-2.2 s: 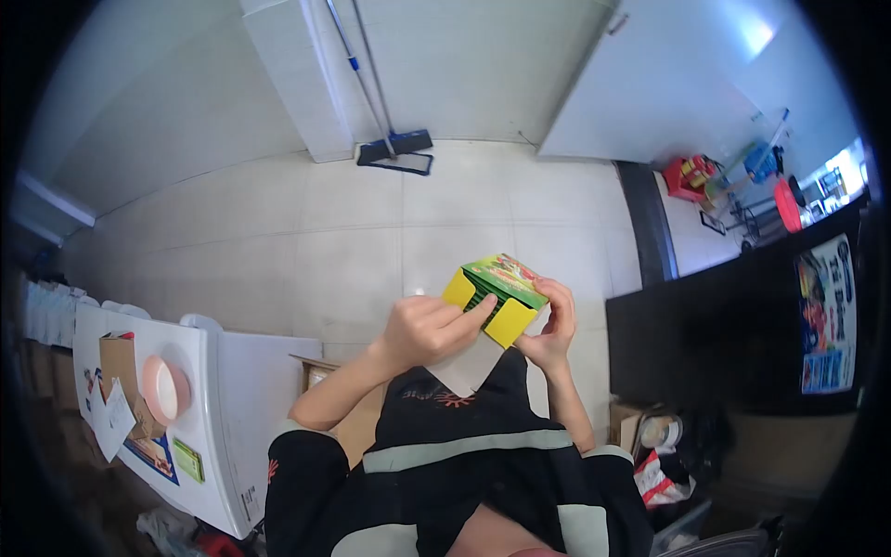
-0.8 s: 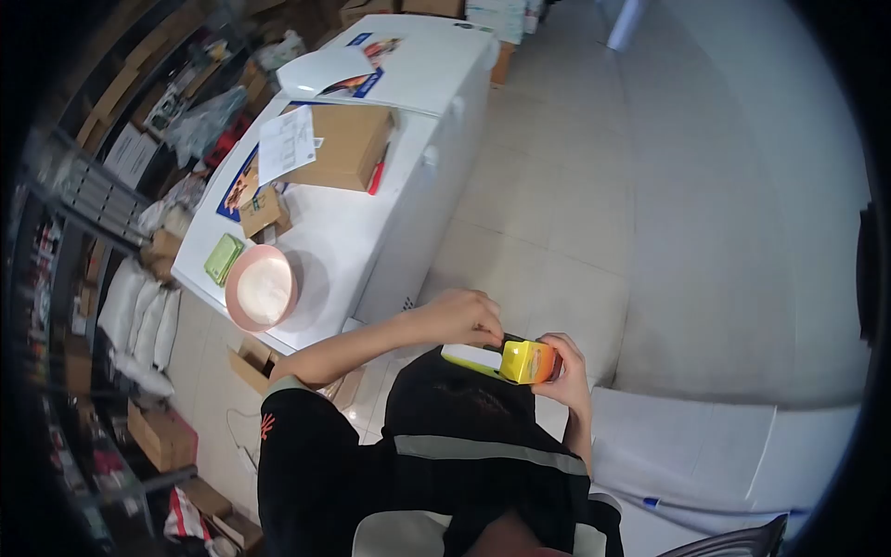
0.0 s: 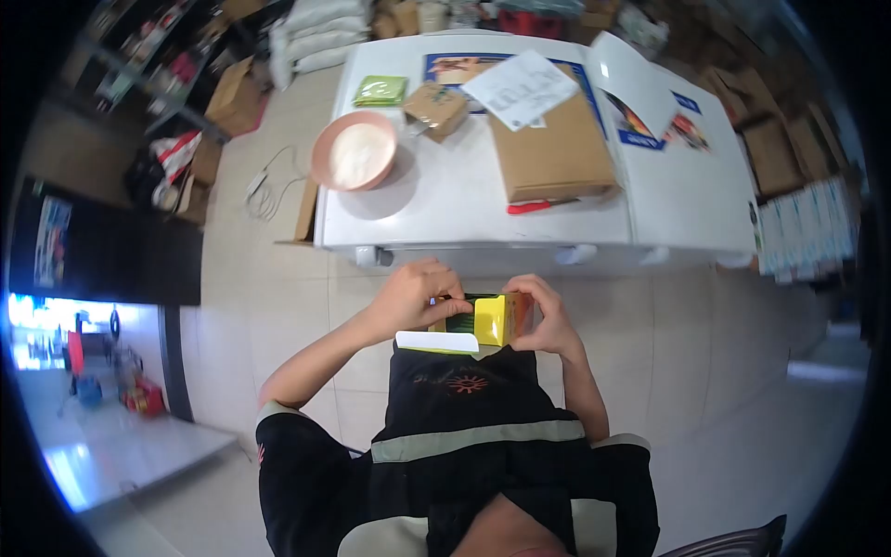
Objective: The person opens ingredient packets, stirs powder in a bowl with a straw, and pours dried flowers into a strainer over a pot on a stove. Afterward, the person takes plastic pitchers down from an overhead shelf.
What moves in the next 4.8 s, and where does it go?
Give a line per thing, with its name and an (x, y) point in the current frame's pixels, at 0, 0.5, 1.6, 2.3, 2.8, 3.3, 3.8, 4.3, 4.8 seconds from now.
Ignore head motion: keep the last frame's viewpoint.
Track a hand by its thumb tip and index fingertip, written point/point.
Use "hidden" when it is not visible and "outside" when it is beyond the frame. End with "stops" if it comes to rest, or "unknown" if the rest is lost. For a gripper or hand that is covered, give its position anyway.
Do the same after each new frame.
yellow-green carton: (480, 322) (406, 266) (428, 161) stops
single green powder packet: (459, 313) (343, 239) (343, 205) (396, 282) (443, 268) (412, 280) (422, 260) (451, 269) (466, 270)
red-handled knife: (540, 205) (540, 205) (540, 205) (540, 205) (540, 205) (534, 222) (522, 239) (471, 264) (478, 261)
left hand: (459, 307)/(453, 299) (315, 236)/(314, 234) (314, 195)/(326, 186) (406, 251)/(398, 249) (433, 241)/(427, 241) (414, 245)/(415, 252) (416, 239)/(414, 234) (455, 249)/(446, 242) (463, 255)/(463, 250)
right hand: (513, 337)/(512, 293) (450, 281)/(449, 242) (364, 204)/(369, 186) (411, 245)/(420, 242) (446, 227)/(448, 233) (523, 218)/(534, 218) (513, 258)/(511, 242) (473, 293)/(482, 270) (480, 296)/(488, 275)

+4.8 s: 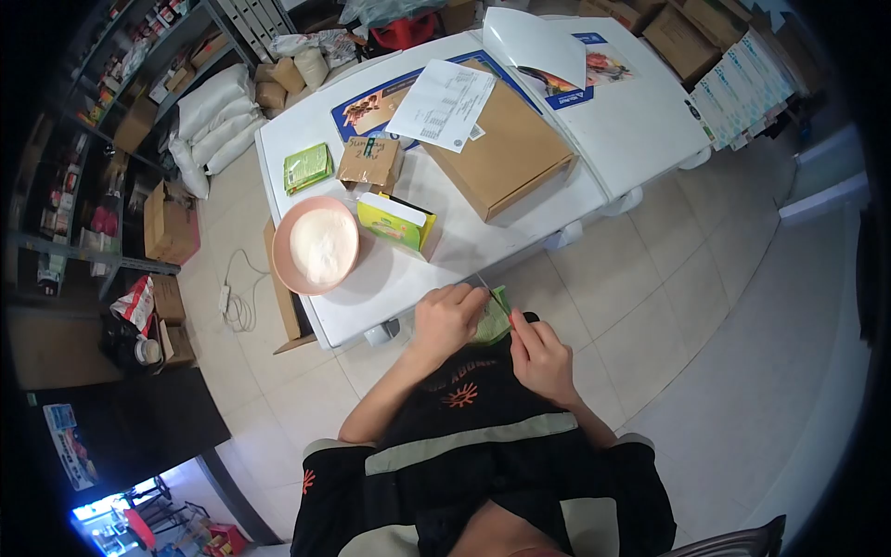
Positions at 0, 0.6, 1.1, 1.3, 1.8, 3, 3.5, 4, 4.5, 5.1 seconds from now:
single green powder packet: (491, 317) (495, 321) (482, 286) (484, 280) (455, 281) (415, 317) (409, 330) (401, 313) (412, 326) (422, 334)
red-handled knife: (501, 306) (503, 291) (544, 295) (520, 257) (465, 225) stops
left hand: (481, 305)/(480, 301) (491, 298)/(491, 296) (463, 267)/(464, 263) (461, 263)/(456, 261) (446, 278)/(439, 270) (395, 318)/(387, 315) (409, 334)/(399, 321) (406, 341)/(387, 339) (418, 356)/(403, 344) (415, 355)/(407, 355)
right hand: (516, 335)/(516, 314) (514, 319)/(515, 297) (542, 305)/(548, 286) (529, 266)/(530, 255) (456, 266)/(456, 256) (437, 312)/(433, 301) (435, 308)/(430, 296) (424, 344)/(431, 334) (425, 342)/(434, 337) (433, 345)/(444, 341)

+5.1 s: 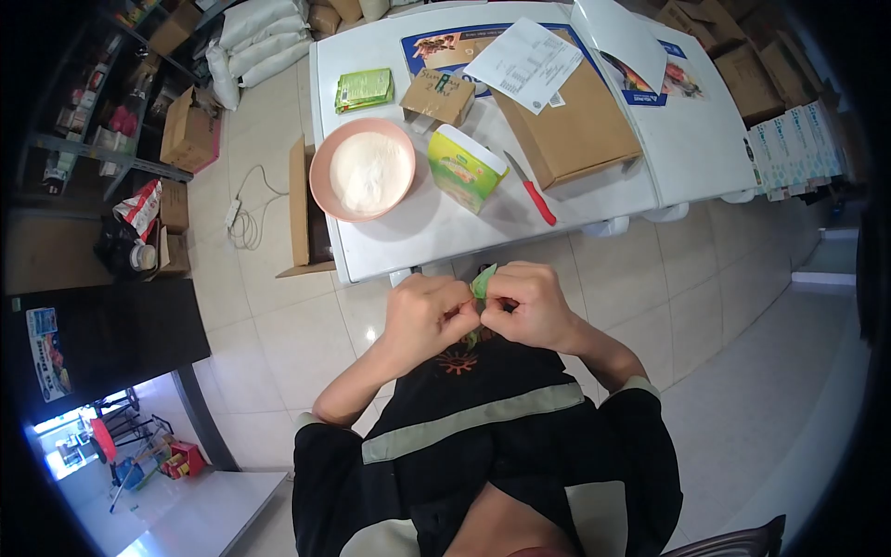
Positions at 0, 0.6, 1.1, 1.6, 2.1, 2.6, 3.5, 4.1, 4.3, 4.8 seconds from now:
single green powder packet: (482, 290) (464, 270) (464, 307) (467, 311) (456, 288) (465, 311) (434, 264) (388, 175) (376, 167) (338, 151)
left hand: (469, 311)/(460, 309) (466, 296)/(459, 296) (457, 321)/(443, 316) (445, 321)/(429, 324) (450, 313)/(434, 314) (461, 329)/(438, 325) (407, 251)/(382, 267) (354, 176)/(356, 133) (377, 207)/(364, 136) (374, 173)/(322, 118)
right hand: (491, 304)/(505, 302) (493, 289)/(499, 283) (477, 317)/(491, 308) (487, 321)/(499, 313) (478, 305)/(493, 299) (482, 327)/(495, 316) (461, 254)/(416, 255) (411, 175)/(412, 174) (387, 161)/(395, 156) (331, 142)/(336, 141)

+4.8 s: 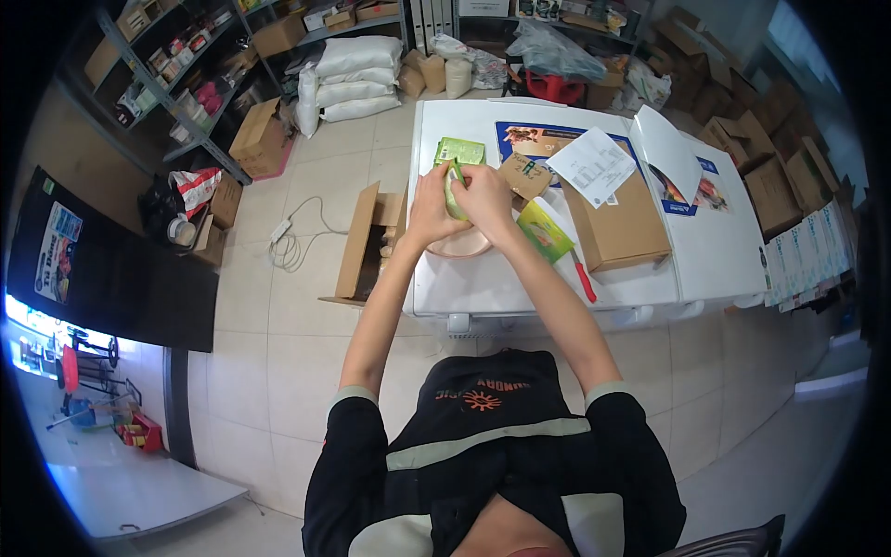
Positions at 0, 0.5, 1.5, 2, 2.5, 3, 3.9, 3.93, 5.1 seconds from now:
single green powder packet: (455, 192) (431, 185) (437, 185) (452, 191) (417, 206) (404, 228) (343, 234) (343, 233) hidden
stack of green packets: (461, 152) (461, 152) (461, 152) (461, 152) (461, 152) (461, 152) (453, 152) (449, 148) (584, 179)
left hand: (474, 220)/(448, 163) (461, 196)/(432, 168) (460, 189)/(422, 162) (487, 204)/(445, 163) (373, 205)/(412, 187) (361, 224)/(403, 209) (307, 240)/(343, 225) (307, 237)/(344, 222) (413, 213)/(409, 204)
right hand: (457, 182)/(459, 183) (481, 169)/(487, 159) (583, 185)/(581, 179) (550, 231)/(548, 230) (561, 207)/(559, 205) (430, 204)/(417, 195) (463, 156)/(464, 147) (460, 150)/(459, 141) (617, 178)/(608, 164)

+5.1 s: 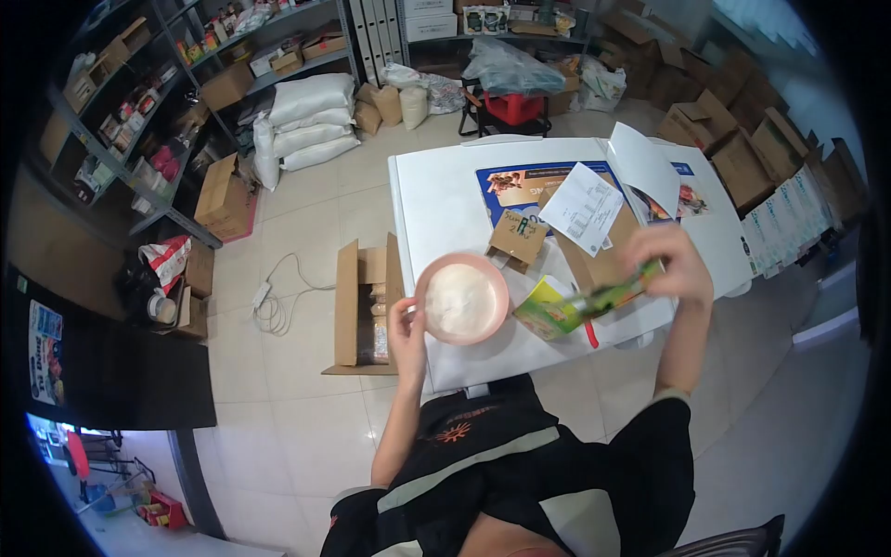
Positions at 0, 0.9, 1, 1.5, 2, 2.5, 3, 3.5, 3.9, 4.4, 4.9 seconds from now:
yellow-green carton: (548, 311) (525, 300) (494, 304) (206, 386) (125, 441) (91, 459) (74, 428) (60, 417) (57, 393) (49, 364) (48, 356)
stack of green packets: (613, 294) (522, 307) (493, 304) (184, 399) (118, 453) (86, 463) (69, 431) (56, 418) (53, 394) (46, 366) (45, 357)
pink bowl of white powder: (462, 298) (399, 336) (364, 354) (226, 493) (188, 527) (142, 511) (109, 474) (87, 454) (74, 426) (63, 396) (57, 381)
left hand: (422, 312)/(414, 300) (375, 379)/(373, 354) (342, 404)/(340, 380) (222, 527)/(219, 514) (181, 540)/(183, 536) (133, 517)/(136, 514) (102, 479)/(104, 476) (82, 456)/(83, 453) (69, 431)/(71, 427) (58, 398)/(60, 395) (53, 383)/(54, 382)
right hand: (642, 285)/(634, 273) (546, 310)/(549, 302) (517, 305)/(518, 296) (192, 392)/(190, 386) (115, 441)/(113, 438) (84, 455)/(83, 454) (69, 426)/(68, 425) (56, 414)/(55, 412) (53, 392)/(53, 390) (47, 365)/(46, 363) (45, 354)/(45, 353)

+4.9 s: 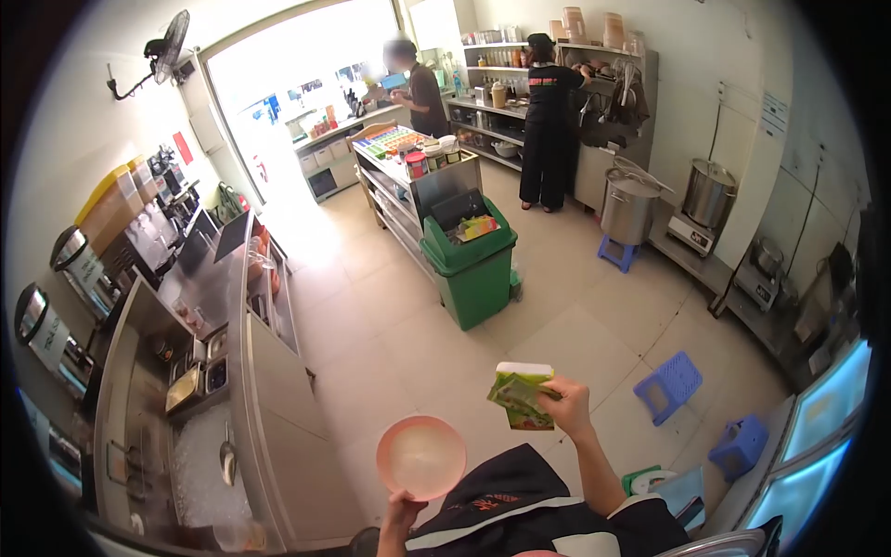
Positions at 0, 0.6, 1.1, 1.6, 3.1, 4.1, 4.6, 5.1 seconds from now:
yellow-green carton: (526, 394) (414, 204) (382, 153) (392, 155) (392, 155) hidden hidden hidden
stack of green packets: (519, 395) (411, 196) (377, 144) (392, 151) hidden hidden hidden hidden
pink bowl of white powder: (420, 458) (391, 278) (355, 216) (356, 203) (304, 202) (261, 194) (268, 168) (272, 159)
left hand: (411, 494)/(417, 477) (385, 295)/(390, 293) (346, 226)/(352, 226) (343, 208)/(351, 210) (296, 207)/(299, 208) (254, 196)/(259, 200) (262, 169)/(266, 171) (267, 160)/(270, 161)
right hand: (542, 393)/(542, 384) (418, 188)/(418, 186) (382, 142)/(385, 141) (396, 151)/(399, 151) (396, 242)/(397, 245) (289, 196)/(293, 199) (300, 183)/(301, 186) (292, 146)/(294, 148)

